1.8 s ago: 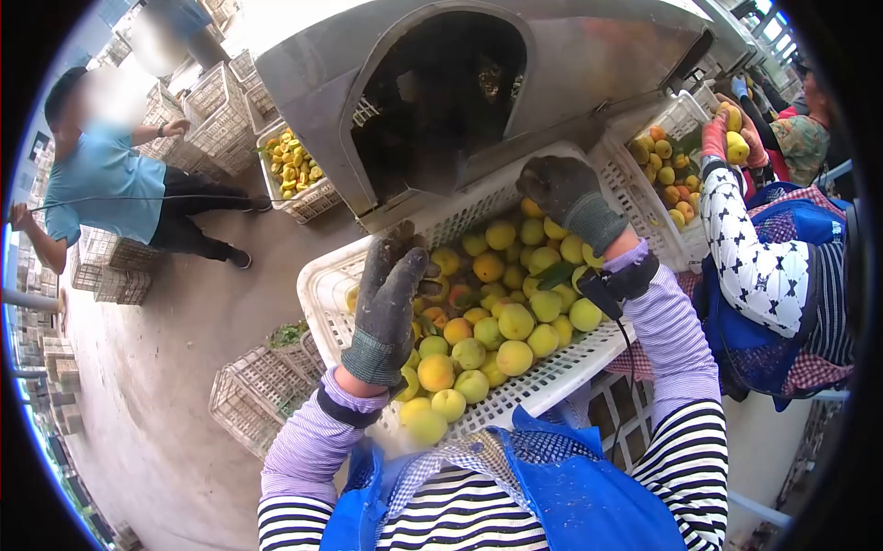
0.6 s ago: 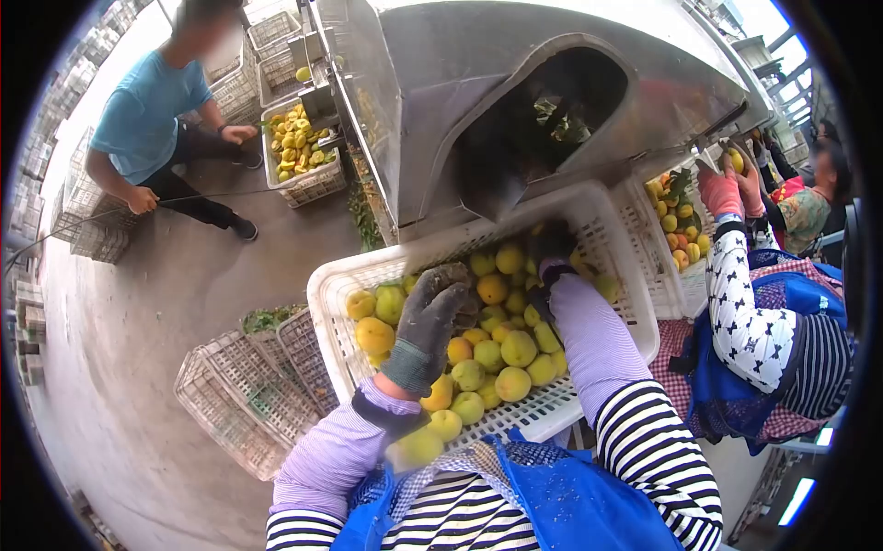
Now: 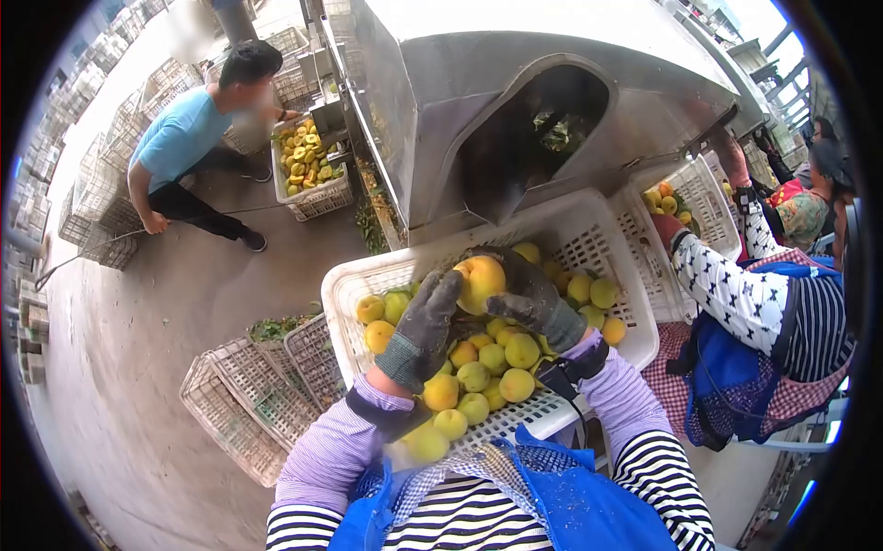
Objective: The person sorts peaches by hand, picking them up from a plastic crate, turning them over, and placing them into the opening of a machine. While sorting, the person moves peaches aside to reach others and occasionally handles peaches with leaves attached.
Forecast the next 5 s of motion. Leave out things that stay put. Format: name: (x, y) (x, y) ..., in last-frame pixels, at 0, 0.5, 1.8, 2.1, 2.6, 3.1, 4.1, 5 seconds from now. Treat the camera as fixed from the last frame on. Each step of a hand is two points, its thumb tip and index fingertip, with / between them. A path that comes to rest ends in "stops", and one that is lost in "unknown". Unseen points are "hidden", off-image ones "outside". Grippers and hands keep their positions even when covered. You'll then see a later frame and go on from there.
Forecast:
orange-yellow peach: (479, 284) (516, 253) hidden hidden hidden hidden hidden hidden
yellow peach: (516, 384) (516, 384) (516, 384) (521, 363) (547, 339) (577, 368) hidden hidden
yellow-green peach: (429, 444) (429, 444) (429, 444) (437, 434) (453, 414) (554, 437) (488, 288) (530, 234)
left hand: (455, 280)/(461, 266) (449, 275)/(457, 259) (269, 282)/(229, 258) (446, 431)/(447, 410) (482, 399)/(486, 390) (575, 389)/(546, 330) (457, 271)/(488, 266) (479, 276)/(492, 258)
right hand: (486, 308)/(477, 257) (494, 286)/(534, 220) (520, 351)/(514, 326) (516, 344)/(514, 311) (564, 353)/(533, 312) (593, 411)/(599, 312) (504, 323)/(517, 214) (520, 264)/(552, 198)

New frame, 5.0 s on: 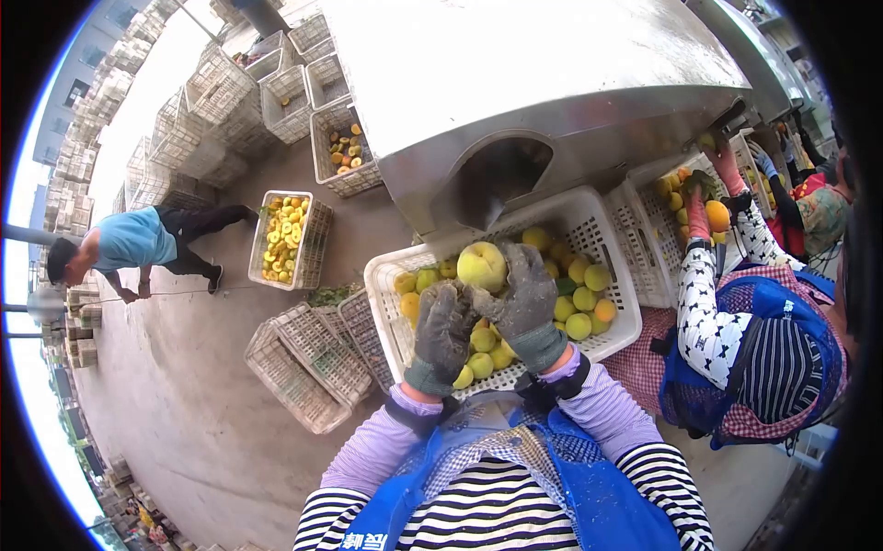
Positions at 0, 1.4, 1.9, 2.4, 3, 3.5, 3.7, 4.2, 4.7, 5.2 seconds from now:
yellow peach: hidden (526, 294) (469, 194) hidden hidden hidden hidden hidden hidden hidden
yellow peach with orange blush: hidden (488, 290) (449, 287) (494, 302) (491, 284) (477, 226) hidden hidden hidden hidden
yellow peach with stem: hidden (492, 335) (462, 335) (467, 340) (475, 347) (458, 304) (457, 296) (473, 253) hidden hidden
left hand: (443, 296)/(462, 278) (491, 303)/(479, 277) (448, 303)/(440, 274) (496, 325)/(470, 289) (468, 301)/(473, 275) (451, 275)/(450, 252) (445, 272)/(439, 249) (443, 265)/(457, 240) (480, 312)/(461, 296) (492, 321)/(491, 314)
right hand: (469, 290)/(497, 243) (513, 321)/(537, 265) (454, 214)/(479, 183) (483, 330)/(499, 267) (481, 322)/(502, 252) (467, 247)/(491, 204) (457, 213)/(477, 185) (469, 278)/(487, 221) (503, 261)/(507, 232) (524, 324)/(507, 294)

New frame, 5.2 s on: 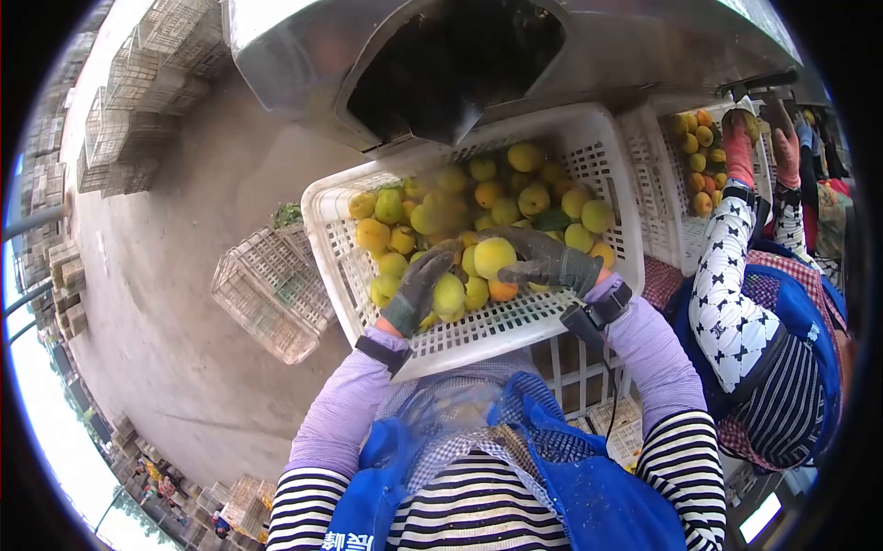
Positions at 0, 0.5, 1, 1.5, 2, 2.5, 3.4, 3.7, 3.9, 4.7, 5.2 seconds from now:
pale yellow-green peach: (494, 258) (472, 328) (473, 161) (424, 52) hidden hidden hidden hidden hidden hidden hidden
yellow-green peach: (447, 295) (448, 363) (432, 270) (397, 237) (417, 245) (416, 71) hidden hidden hidden hidden hidden
yellow peach: hidden hidden hidden hidden hidden hidden (507, 278) (488, 280) (493, 261) hidden hidden
yellow-green peach: hidden hidden hidden hidden hidden hidden (465, 266) (456, 316) (452, 298) (397, 246) (460, 259)
left hand: (458, 267)/(460, 253) (443, 325)/(453, 273) (417, 239)/(426, 204) (356, 231)/(400, 206) (367, 233)/(419, 203) (436, 253)/(418, 220) (464, 273)/(466, 244) (456, 293)/(474, 270) (451, 271)/(463, 236) (356, 241)/(401, 209) (412, 267)/(454, 240)
right hand: (497, 281)/(479, 235) (483, 350)/(487, 261) (454, 193)/(502, 133) (406, 167)/(445, 94) (409, 289)/(446, 201) (437, 140)/(463, 123) (529, 293)/(511, 256) (486, 308)/(511, 247) (474, 298)/(516, 223) (397, 256)/(417, 166) (458, 292)/(488, 208)

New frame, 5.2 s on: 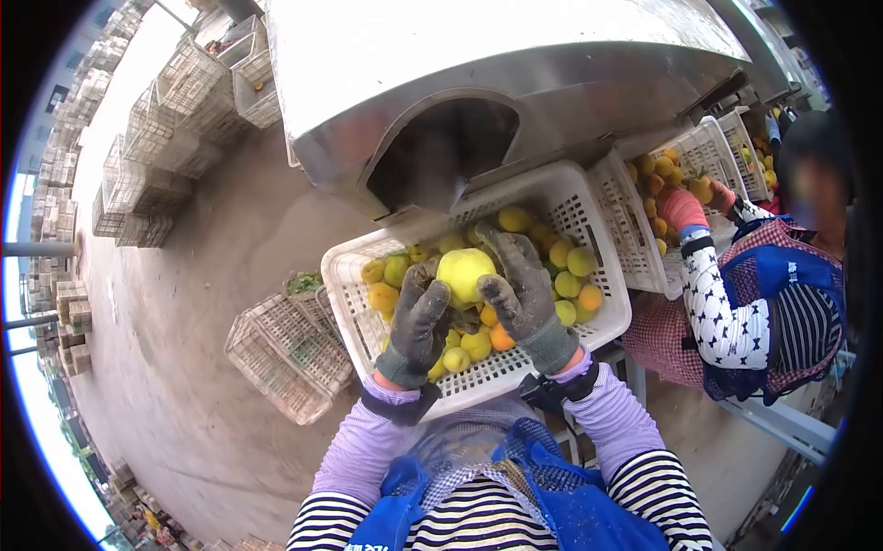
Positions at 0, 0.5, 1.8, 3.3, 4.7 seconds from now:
yellow-green peach: (465, 275) (471, 223) hidden hidden hidden
left hand: (429, 282)/(460, 265) (407, 258)/(438, 254) (430, 238)/(441, 220) (493, 286)/(485, 251) (450, 289)/(469, 273)
right hand: (466, 300)/(483, 234) (457, 249)/(484, 200) (463, 263)/(456, 206) (558, 250)/(555, 238) (475, 326)/(502, 257)

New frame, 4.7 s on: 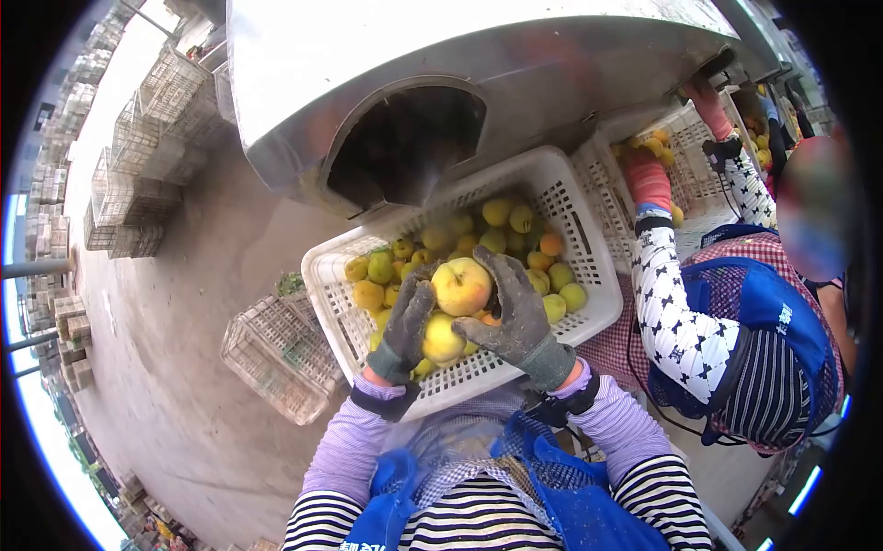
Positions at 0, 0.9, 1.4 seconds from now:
yellow peach with red blush: (461, 287) (385, 119) hidden
yellow peach: (441, 337) (392, 289) (420, 266)
left hand: (429, 286)/(448, 268) (384, 279)/(390, 257) (387, 252)/(402, 242)
right hand: (456, 324)/(480, 251) (385, 187)/(401, 136) (419, 317)/(422, 223)

